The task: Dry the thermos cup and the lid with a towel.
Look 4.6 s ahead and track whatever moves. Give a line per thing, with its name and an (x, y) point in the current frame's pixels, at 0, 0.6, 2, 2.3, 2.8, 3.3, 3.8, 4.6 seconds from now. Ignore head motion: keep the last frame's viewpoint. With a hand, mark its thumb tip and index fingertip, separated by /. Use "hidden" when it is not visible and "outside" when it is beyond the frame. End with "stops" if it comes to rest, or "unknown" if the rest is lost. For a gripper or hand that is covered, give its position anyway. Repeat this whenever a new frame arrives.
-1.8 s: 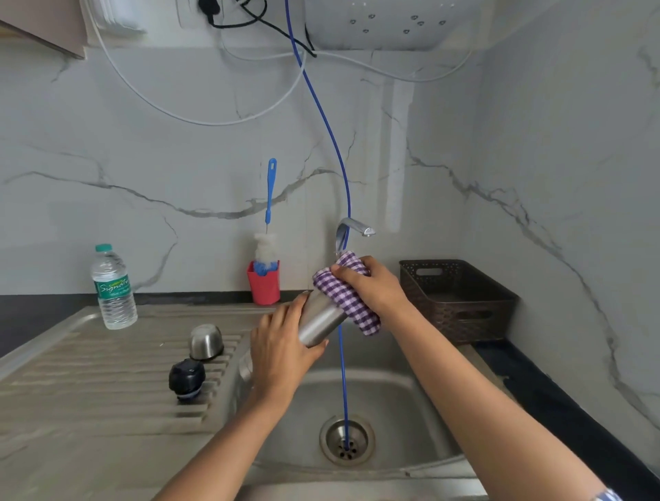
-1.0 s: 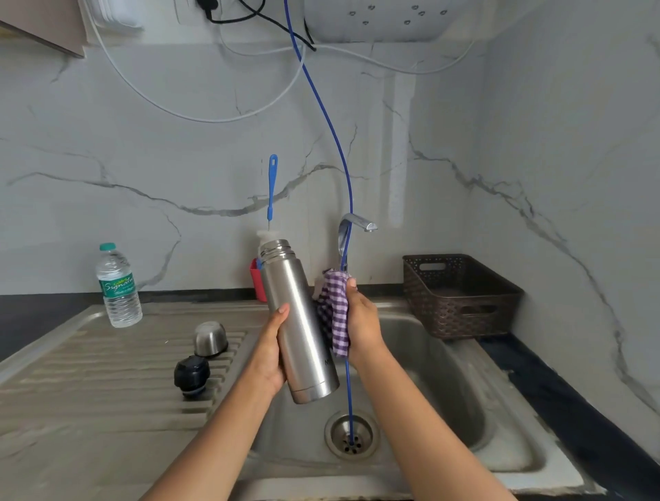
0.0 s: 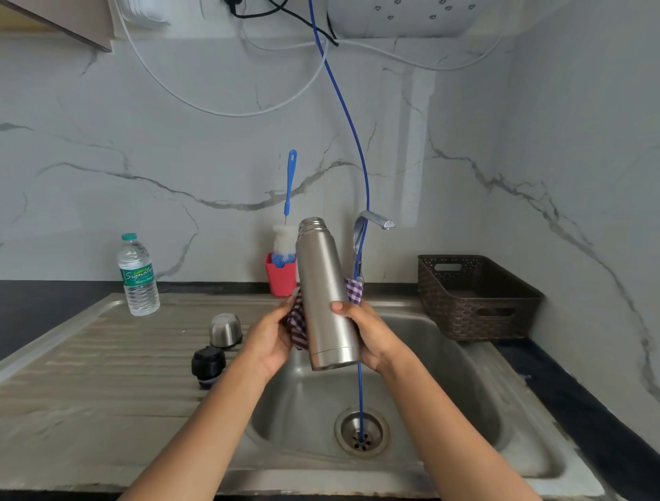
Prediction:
stainless steel thermos flask: (326, 294) (307, 301) (99, 304) (111, 314) stops
purple checkered towel: (301, 320) (284, 327) (259, 326) (253, 329) (253, 330) (280, 324) (293, 318) (393, 321)
small steel thermos cup: (225, 331) (225, 331) (225, 331) (225, 331) (225, 331) (225, 331) (232, 321) (331, 330)
left hand: (297, 299)/(306, 295) (310, 252)/(294, 265) (110, 273)/(77, 266) (122, 283)/(92, 278) (127, 282)/(95, 278) (233, 319)/(225, 288) (241, 320)/(231, 308) (324, 318)/(345, 330)
right hand: (326, 314)/(320, 298) (307, 321)/(302, 303) (267, 314)/(258, 314) (260, 318)/(254, 318) (259, 319)/(254, 318) (286, 316)/(282, 313) (299, 310)/(296, 308) (402, 318)/(392, 297)

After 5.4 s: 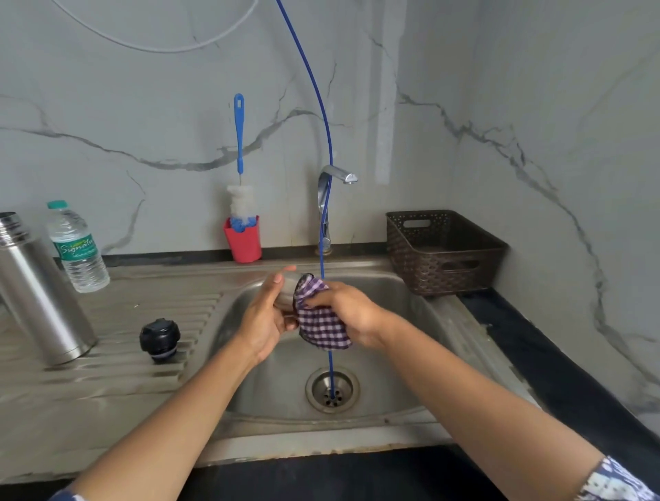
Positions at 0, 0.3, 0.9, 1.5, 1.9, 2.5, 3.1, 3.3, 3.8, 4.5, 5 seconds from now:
purple checkered towel: (320, 315) (323, 303) (323, 320) (320, 319) (321, 312) (320, 314) (337, 294) (329, 291) (353, 305) (352, 302) (313, 287)
small steel thermos cup: (288, 302) (289, 304) (294, 293) (296, 304) (297, 291) (299, 303) (298, 320) (291, 313) (299, 303) (300, 292) (303, 296)
left hand: (284, 277)/(302, 274) (286, 277)/(301, 299) (290, 277)/(304, 272) (300, 280)/(305, 295) (295, 317)/(298, 272) (299, 288)/(315, 282) (306, 292)/(316, 328) (298, 287)/(308, 311) (295, 305)/(291, 293) (287, 288)/(294, 282) (296, 298)/(306, 292)
right hand: (301, 311)/(289, 303) (312, 321)/(287, 306) (311, 310)/(296, 296) (324, 348)/(312, 319) (309, 322)/(310, 302) (322, 303)/(310, 300) (326, 308)/(311, 316) (321, 312)/(306, 314) (336, 289)/(328, 279) (353, 273)/(350, 276) (301, 294)/(309, 271)

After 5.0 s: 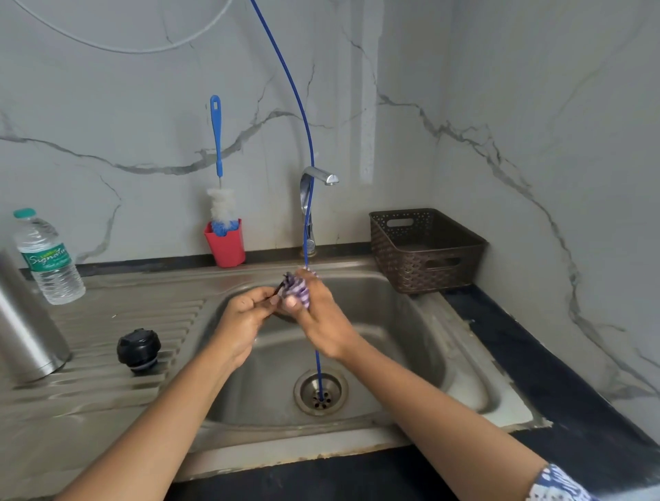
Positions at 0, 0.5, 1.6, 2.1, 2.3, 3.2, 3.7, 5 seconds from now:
purple checkered towel: (296, 290) (303, 297) (307, 299) (327, 284) (313, 329) (313, 322) (322, 323) (232, 323)
small steel thermos cup: (285, 301) (290, 304) (294, 305) (287, 300) (300, 300) (308, 287) (319, 289) (134, 274)
left hand: (280, 301)/(290, 295) (286, 304)/(292, 305) (286, 308)/(290, 302) (284, 300)/(293, 297) (282, 300)/(290, 296) (284, 292)/(292, 288) (309, 305)/(312, 299) (110, 289)/(115, 282)
right hand: (284, 298)/(292, 274) (288, 309)/(300, 275) (299, 297)/(305, 271) (282, 314)/(292, 271) (320, 280)/(303, 294) (339, 276)/(307, 293) (350, 281)/(311, 292) (223, 270)/(214, 290)

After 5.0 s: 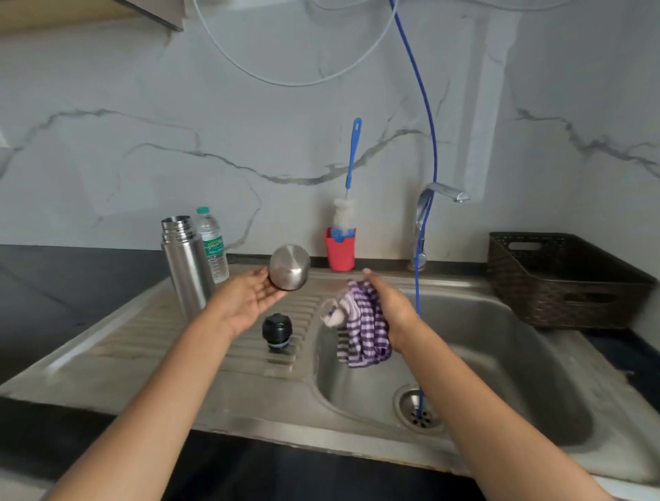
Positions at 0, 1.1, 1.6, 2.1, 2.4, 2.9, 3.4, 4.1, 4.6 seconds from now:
purple checkered towel: (360, 323) (332, 316) (343, 328) (347, 324) (366, 322) (452, 302) (434, 324) (435, 322) (472, 341)
small steel thermos cup: (289, 268) (260, 273) (256, 307) stops
black thermos stopper lid: (276, 331) (276, 331) (276, 331) (276, 331) (278, 330) (391, 310) (414, 319) (416, 316) (442, 317)
left hand: (270, 277)/(275, 272) (272, 268)/(253, 275) (270, 305)/(249, 300) (280, 290)/(265, 263) (285, 336)/(281, 314) (384, 305)/(387, 312) (410, 311)/(418, 320) (413, 306)/(419, 312) (435, 329)/(430, 303)
right hand: (357, 274)/(347, 291) (314, 284)/(323, 278) (328, 293)/(336, 291) (338, 282)/(344, 288) (358, 285)/(365, 288) (456, 268)/(457, 273) (424, 316)/(426, 293) (423, 316)/(428, 288) (459, 293)/(448, 314)

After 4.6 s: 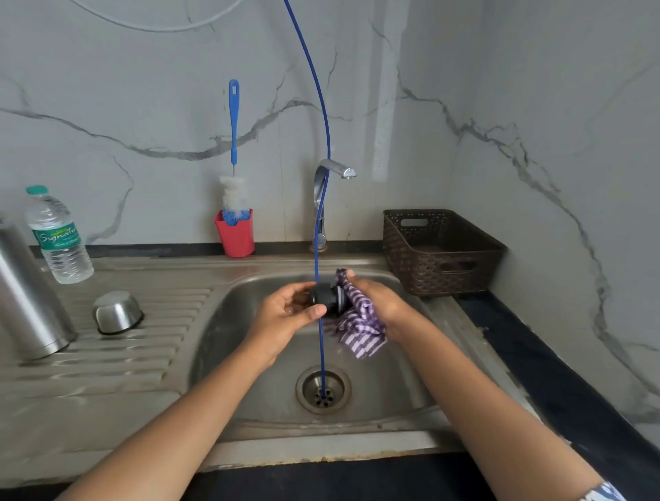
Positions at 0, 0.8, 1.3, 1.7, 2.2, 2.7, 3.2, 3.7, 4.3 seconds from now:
purple checkered towel: (359, 318) (324, 283) (334, 280) (340, 290) (324, 289) (345, 287) (323, 286) (326, 289) (352, 285)
black thermos stopper lid: (328, 299) (296, 283) (303, 288) (314, 295) (300, 291) (291, 277) (293, 280) (290, 279) (286, 276)
left hand: (322, 311)/(317, 285) (287, 286)/(294, 283) (299, 298)/(296, 277) (312, 305)/(308, 281) (295, 298)/(295, 281) (279, 278)/(290, 280) (280, 282)/(297, 286) (280, 279)/(297, 283) (281, 276)/(296, 277)
right hand: (345, 272)/(339, 294) (328, 274)/(320, 246) (334, 281)/(326, 258) (344, 291)/(329, 277) (327, 276)/(320, 254) (342, 282)/(342, 261) (323, 287)/(317, 266) (324, 289)/(318, 266) (349, 264)/(348, 242)

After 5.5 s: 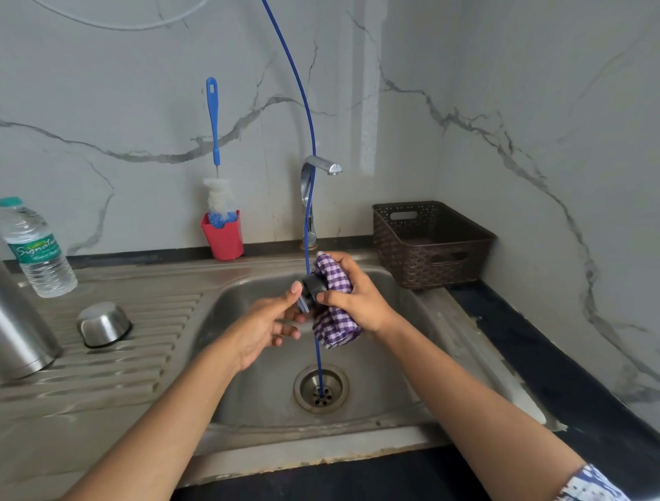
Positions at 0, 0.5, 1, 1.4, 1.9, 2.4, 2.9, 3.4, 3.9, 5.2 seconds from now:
purple checkered towel: (333, 303) (332, 301) (320, 299) (317, 294) (350, 292) (322, 306) (323, 311) (351, 279) (317, 290) (336, 309)
black thermos stopper lid: (311, 293) (307, 285) (304, 293) (305, 295) (310, 284) (313, 285) (305, 278) (295, 286) (304, 289) (307, 299)
left hand: (305, 288)/(311, 308) (304, 298)/(296, 275) (304, 299)/(299, 286) (301, 297)/(299, 288) (298, 290)/(300, 287) (304, 290)/(301, 283) (301, 294)/(286, 269) (291, 295)/(282, 287) (295, 294)/(297, 296) (312, 318)/(300, 269)
right hand: (316, 298)/(316, 260) (317, 281)/(316, 261) (315, 268)/(307, 261) (315, 271)/(306, 259) (370, 256)/(353, 258) (336, 267)/(320, 267) (345, 275)/(319, 286) (376, 248)/(355, 251) (319, 271)/(309, 256) (344, 267)/(328, 270)

